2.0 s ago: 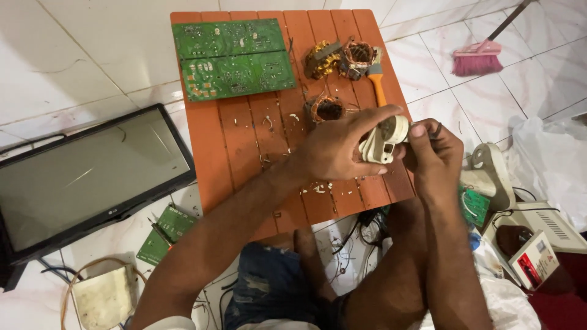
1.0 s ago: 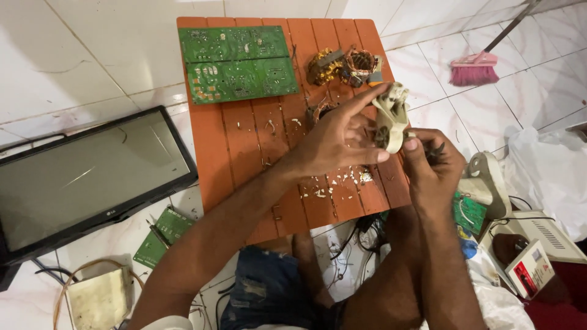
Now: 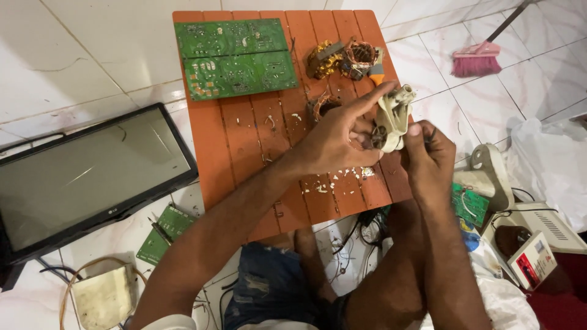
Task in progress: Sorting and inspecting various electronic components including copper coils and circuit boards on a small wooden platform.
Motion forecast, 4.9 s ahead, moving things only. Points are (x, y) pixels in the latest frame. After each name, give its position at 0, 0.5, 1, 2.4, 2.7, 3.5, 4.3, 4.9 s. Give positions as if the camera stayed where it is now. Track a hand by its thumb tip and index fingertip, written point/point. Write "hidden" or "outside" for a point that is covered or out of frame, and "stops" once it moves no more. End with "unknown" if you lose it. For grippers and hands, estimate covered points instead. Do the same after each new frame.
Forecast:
cream plastic gearbox housing: (392, 119) (395, 118) (390, 122) (402, 119) (402, 117) (404, 123) (392, 130) (391, 128)
small round greasy gear: hidden hidden hidden hidden (301, 157) hidden (387, 111) (382, 115)
flat dark metal link with hole: (430, 143) (438, 152) (418, 145) (450, 137) (451, 134) (457, 139) (444, 143) (449, 146)
left hand: (376, 154)/(389, 82) (380, 162)/(395, 83) (378, 160)/(396, 88) (355, 109)/(357, 99) (333, 106)/(326, 116) (374, 122)/(371, 110) (377, 121)/(380, 97) (380, 128)/(383, 107)
right hand: (416, 126)/(403, 145) (404, 143)/(405, 138) (397, 129)/(389, 164) (430, 126)/(422, 125) (430, 123)/(424, 125) (435, 128)/(427, 130) (419, 134)/(411, 130) (411, 139)/(413, 128)

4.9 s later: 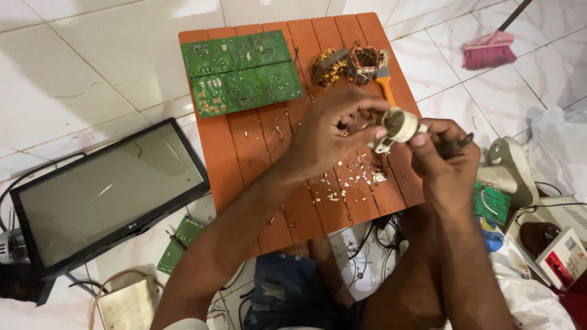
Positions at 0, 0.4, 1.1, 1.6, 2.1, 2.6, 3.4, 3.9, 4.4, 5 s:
cream plastic gearbox housing: (394, 129) (390, 132) (390, 133) (395, 133) (393, 132) (400, 129) (400, 131) (396, 136) (396, 147) (405, 157)
small round greasy gear: (383, 118) (381, 124) (383, 129) (388, 127) (389, 111) (394, 119) (400, 121) (398, 129) (404, 141) (410, 159)
flat dark metal link with hole: (457, 145) (451, 147) (440, 139) (449, 142) (450, 143) (455, 144) (457, 147) (447, 143) (432, 136) (430, 138)
left hand: (383, 130)/(384, 109) (375, 130)/(385, 111) (377, 136)/(389, 120) (377, 138)/(391, 110) (381, 126)/(387, 98) (387, 132)/(390, 99) (391, 130)/(396, 108) (392, 140)/(404, 112) (396, 152)/(410, 126) (408, 170)/(421, 142)
right hand: (417, 139)/(418, 127) (408, 141)/(415, 129) (411, 136)/(409, 144) (421, 135)/(414, 137) (419, 136)/(412, 136) (420, 135)/(415, 135) (418, 136)/(411, 132) (423, 136)/(411, 137) (424, 128)/(394, 154) (432, 126)/(400, 158)

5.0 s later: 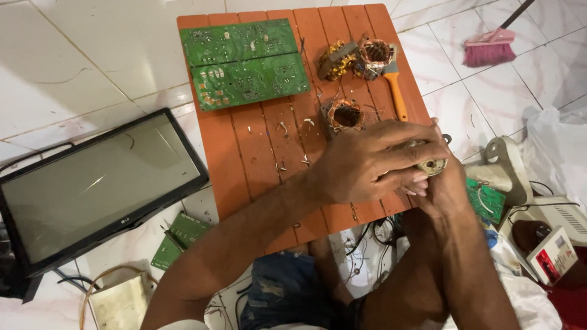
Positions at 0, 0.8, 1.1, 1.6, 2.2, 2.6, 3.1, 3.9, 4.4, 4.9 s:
cream plastic gearbox housing: (420, 159) (418, 167) (414, 161) (420, 175) (418, 173) (412, 168) (416, 167) (413, 171) (417, 181) (418, 192)
small round greasy gear: (431, 164) (432, 165) (428, 160) (437, 174) (433, 172) (428, 167) (431, 166) (428, 172) (432, 182) (434, 196)
flat dark metal link with hole: (446, 140) (456, 148) (465, 161) (466, 162) (463, 170) (464, 174) (466, 166) (462, 165) (456, 161) (451, 162)
left hand: (425, 174)/(443, 146) (423, 177)/(440, 152) (418, 174)/(435, 146) (427, 186)/(445, 164) (423, 186)/(440, 160) (419, 178)/(433, 152) (419, 183)/(435, 154) (415, 187)/(434, 158) (419, 196)/(440, 173) (421, 206)/(446, 191)
right hand: (448, 127)/(413, 160) (447, 133)/(415, 149) (424, 172)/(421, 147) (429, 168)/(418, 152) (432, 180)/(424, 165) (427, 191)/(422, 173) (418, 173)/(432, 152) (435, 177)/(417, 178) (436, 164)/(416, 172) (437, 164)/(416, 181)

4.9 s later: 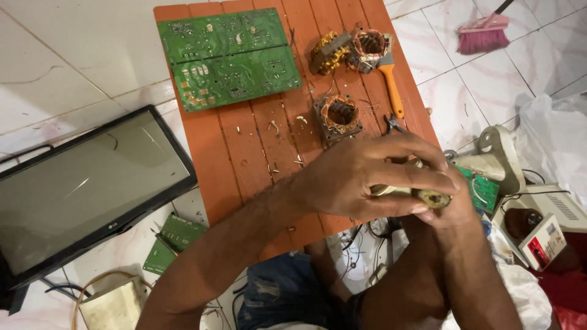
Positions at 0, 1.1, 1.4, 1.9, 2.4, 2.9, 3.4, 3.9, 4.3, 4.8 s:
cream plastic gearbox housing: (415, 191) (418, 176) (417, 175) (418, 179) (416, 192) (406, 165) (410, 162) (408, 169) (405, 176) (405, 186)
small round greasy gear: (434, 197) (435, 172) (436, 172) (434, 177) (433, 191) (420, 153) (426, 148) (424, 159) (420, 170) (422, 186)
flat dark metal link with hole: (449, 157) (463, 155) (464, 155) (464, 163) (462, 174) (448, 192) (456, 196) (452, 179) (450, 182) (448, 186)
left hand: (420, 207)/(446, 193) (414, 181)/(445, 159) (417, 181)/(446, 155) (417, 185)/(445, 165) (416, 202)/(446, 179) (404, 163)/(432, 138) (409, 160)/(431, 135) (405, 168)/(437, 148) (400, 179)/(433, 158) (402, 200)/(435, 174)
right hand: (434, 159)/(413, 177) (447, 152)/(419, 176) (445, 156)/(406, 151) (442, 173)/(414, 167) (443, 186)/(424, 203) (420, 185)/(409, 184) (422, 179)/(421, 194) (444, 175)/(425, 208) (439, 198)/(398, 217) (433, 185)/(404, 235)

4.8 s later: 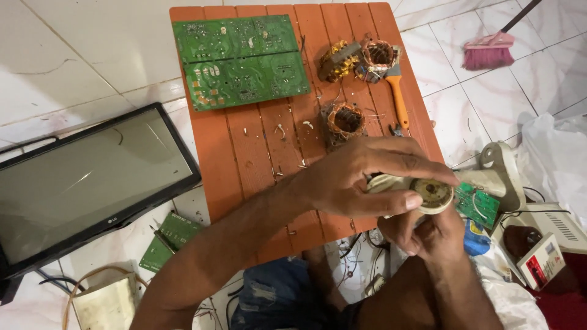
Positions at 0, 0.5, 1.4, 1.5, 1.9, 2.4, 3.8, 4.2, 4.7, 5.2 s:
cream plastic gearbox housing: (414, 191) (410, 186) (414, 180) (416, 184) (418, 183) (421, 194) (415, 188) (413, 181) (415, 191) (412, 179)
small round greasy gear: (432, 191) (427, 186) (433, 179) (434, 184) (435, 182) (438, 195) (433, 188) (431, 180) (432, 191) (430, 176)
flat dark metal link with hole: (455, 193) (452, 196) (462, 186) (464, 186) (467, 190) (473, 181) (460, 184) (457, 172) (462, 181) (460, 183)
left hand: (412, 204)/(445, 180) (409, 198)/(440, 174) (416, 193)/(445, 168) (413, 198)/(446, 175) (418, 192)/(450, 171) (419, 207)/(451, 189) (414, 198)/(448, 178) (414, 191)/(444, 170) (415, 200)/(447, 182) (417, 188)/(442, 164)
right hand: (441, 190)/(409, 239) (421, 203)/(411, 194) (424, 191)/(415, 182) (428, 193)/(418, 185) (423, 197)/(424, 181) (434, 195)/(423, 184) (426, 196)/(422, 190) (432, 187)/(416, 173) (428, 186)/(429, 165) (416, 199)/(427, 164)

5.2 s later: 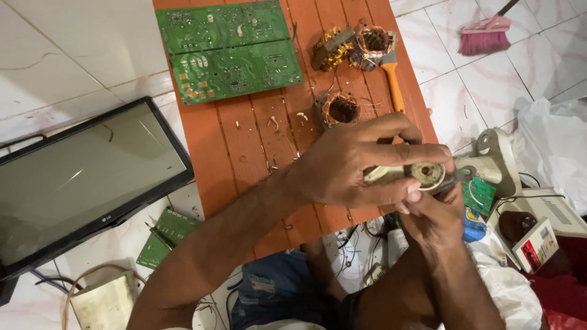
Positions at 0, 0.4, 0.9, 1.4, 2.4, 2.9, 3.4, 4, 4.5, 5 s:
cream plastic gearbox housing: (408, 174) (411, 183) (408, 172) (409, 172) (407, 152) (409, 150) (410, 151) (419, 144) (417, 145) (415, 150)
small round greasy gear: (427, 171) (429, 182) (425, 170) (427, 170) (424, 145) (425, 139) (412, 121) (402, 111) (407, 134) (408, 140)
flat dark metal link with hole: (457, 178) (458, 174) (452, 175) (448, 162) (455, 174) (461, 170) (464, 167) (475, 168) (471, 172) (453, 165)
left hand: (414, 184)/(439, 159) (412, 198)/(442, 171) (410, 182)/(436, 159) (414, 183)/(435, 155) (412, 163)/(431, 130) (411, 162)/(432, 120) (403, 140)/(417, 113) (397, 137)/(406, 102) (395, 148)/(417, 117) (391, 152)/(418, 123)
right hand: (412, 194)/(423, 158) (425, 183)/(423, 180) (423, 192)/(420, 172) (422, 171)/(409, 148) (420, 176)/(424, 155) (437, 165)/(429, 146) (447, 163)/(427, 145) (456, 160)/(440, 150) (440, 163)/(441, 137) (433, 165)/(439, 138)

